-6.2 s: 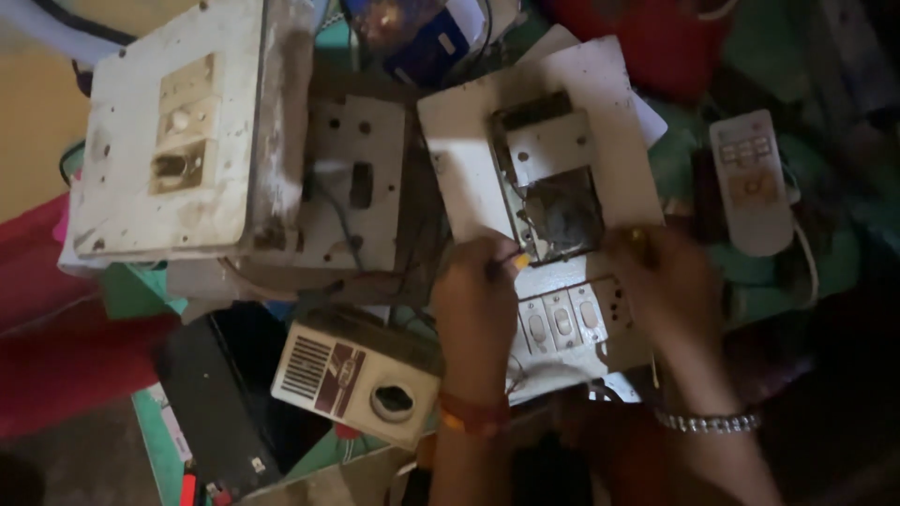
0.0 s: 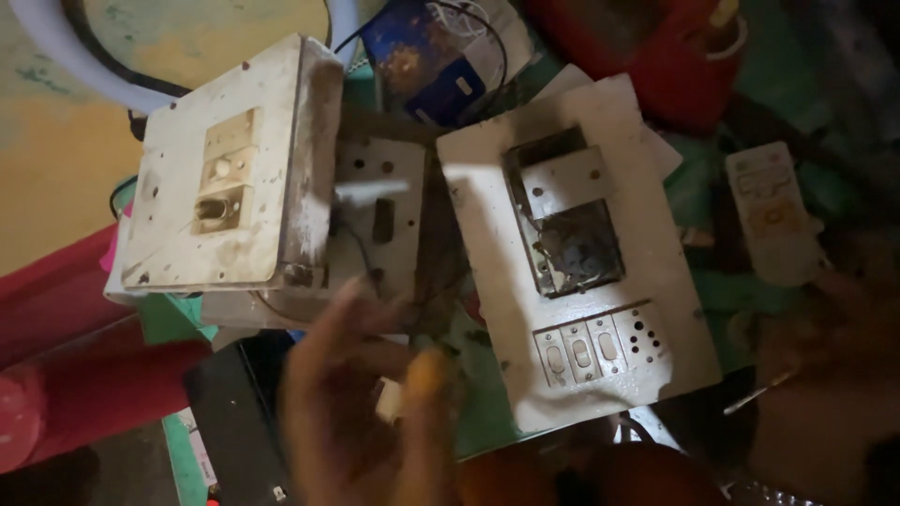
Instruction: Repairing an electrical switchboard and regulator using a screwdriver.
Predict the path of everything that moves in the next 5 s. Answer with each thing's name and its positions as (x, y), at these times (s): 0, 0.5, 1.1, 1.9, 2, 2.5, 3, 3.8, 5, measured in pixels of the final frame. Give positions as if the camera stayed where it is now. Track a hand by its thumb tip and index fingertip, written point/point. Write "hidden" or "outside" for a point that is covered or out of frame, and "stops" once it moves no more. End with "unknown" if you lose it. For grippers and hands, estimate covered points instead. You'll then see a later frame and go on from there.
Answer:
yellow-handled screwdriver: hidden (794, 335) (782, 358) (746, 266) (743, 270) (728, 293) (702, 316) (699, 322) (665, 338)
left hand: (423, 368)/(343, 299) (547, 275)/(543, 270) (560, 297)/(555, 284) (558, 295)/(556, 283) (560, 292)/(557, 282) (560, 295)/(557, 283) (559, 298)/(555, 284) (566, 297)/(561, 286) (566, 302)/(562, 293)

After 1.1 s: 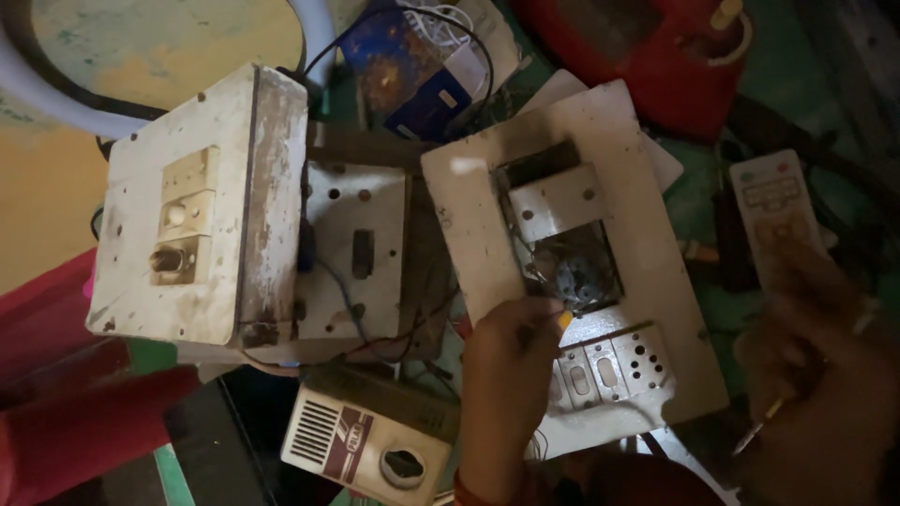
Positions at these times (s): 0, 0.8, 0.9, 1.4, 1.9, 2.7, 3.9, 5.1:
yellow-handled screwdriver: (799, 382) (759, 285) (756, 290) (739, 316) (709, 343) (707, 349) (669, 370) (688, 354)
right hand: (815, 296)/(786, 269) outside/(855, 272) unknown

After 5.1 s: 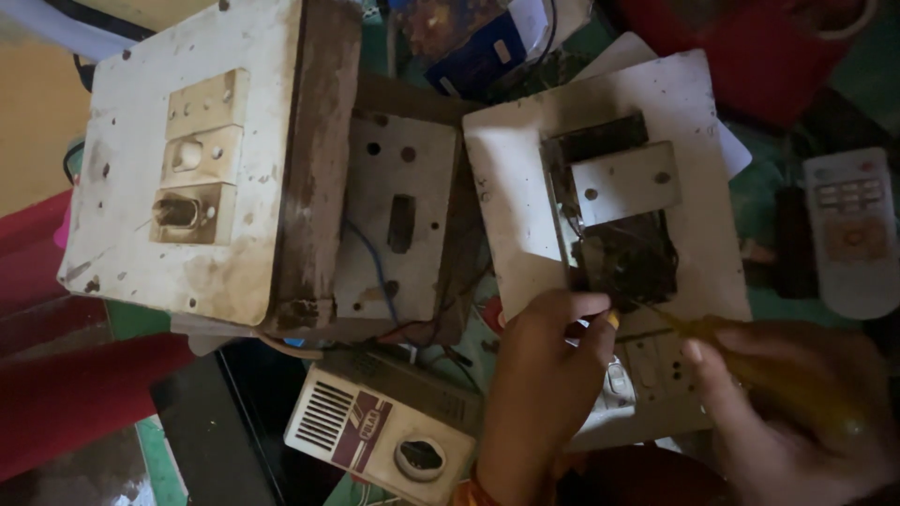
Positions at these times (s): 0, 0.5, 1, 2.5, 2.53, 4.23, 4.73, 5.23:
yellow-handled screwdriver: (752, 363) (768, 361) (762, 359) (740, 341) (741, 341) (786, 351) (770, 350) (734, 350)
right hand: (696, 373)/(703, 358) (719, 353)/(750, 340) (710, 351)/(735, 340) (772, 359)/(761, 327) (774, 353)/(761, 326) (888, 357)/(879, 340) unknown

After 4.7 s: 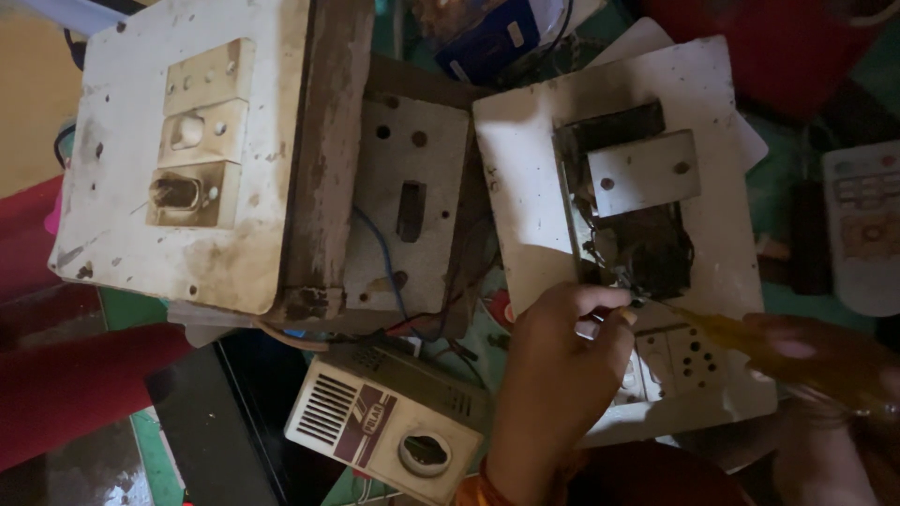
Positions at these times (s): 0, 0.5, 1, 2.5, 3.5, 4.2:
yellow-handled screwdriver: (766, 350) (738, 350) (726, 362) hidden (785, 352) (789, 353)

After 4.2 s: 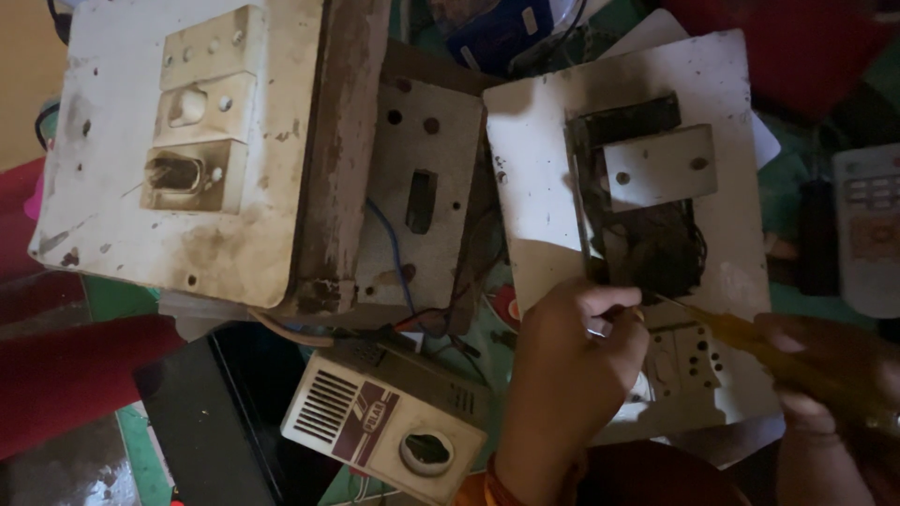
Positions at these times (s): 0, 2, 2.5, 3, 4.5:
yellow-handled screwdriver: (773, 351) hidden hidden hidden (891, 276)
left hand: (634, 313)/(635, 293) (628, 314)/(629, 296) (630, 315)/(629, 300) (630, 316)/(633, 302) (630, 292)/(632, 274)

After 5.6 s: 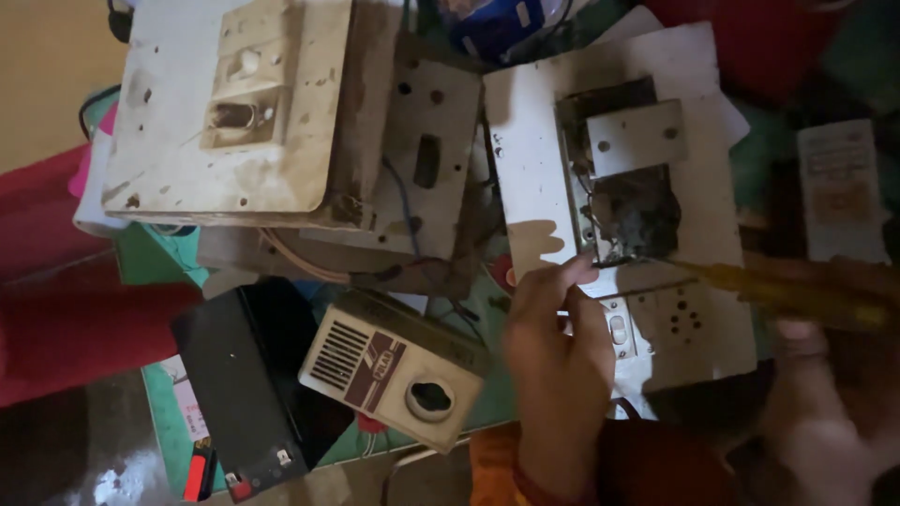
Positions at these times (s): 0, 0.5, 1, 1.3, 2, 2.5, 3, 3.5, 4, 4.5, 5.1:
yellow-handled screwdriver: (773, 290) (762, 282) (765, 288) (763, 289) (728, 292) (702, 303) (680, 317) (735, 293) (779, 282) (796, 282) (790, 280)
left hand: (579, 298)/(588, 259) (619, 291)/(620, 256) (614, 282)/(616, 255) (614, 280)/(621, 258) (610, 271)/(612, 252) (599, 263)/(623, 262) (606, 264)/(629, 273) (608, 263)/(625, 263) (604, 265)/(628, 256) (613, 267)/(632, 255) (608, 265)/(625, 252)
right hand: (792, 309)/(835, 270) (783, 292)/(813, 264) (775, 304)/(821, 270) (772, 302)/(817, 270) (735, 324)/(776, 287) (715, 350)/(732, 293) (679, 345)/(682, 308) (705, 314)/(755, 303) (806, 313)/(837, 289) (815, 305)/(819, 280) (801, 311)/(858, 269)

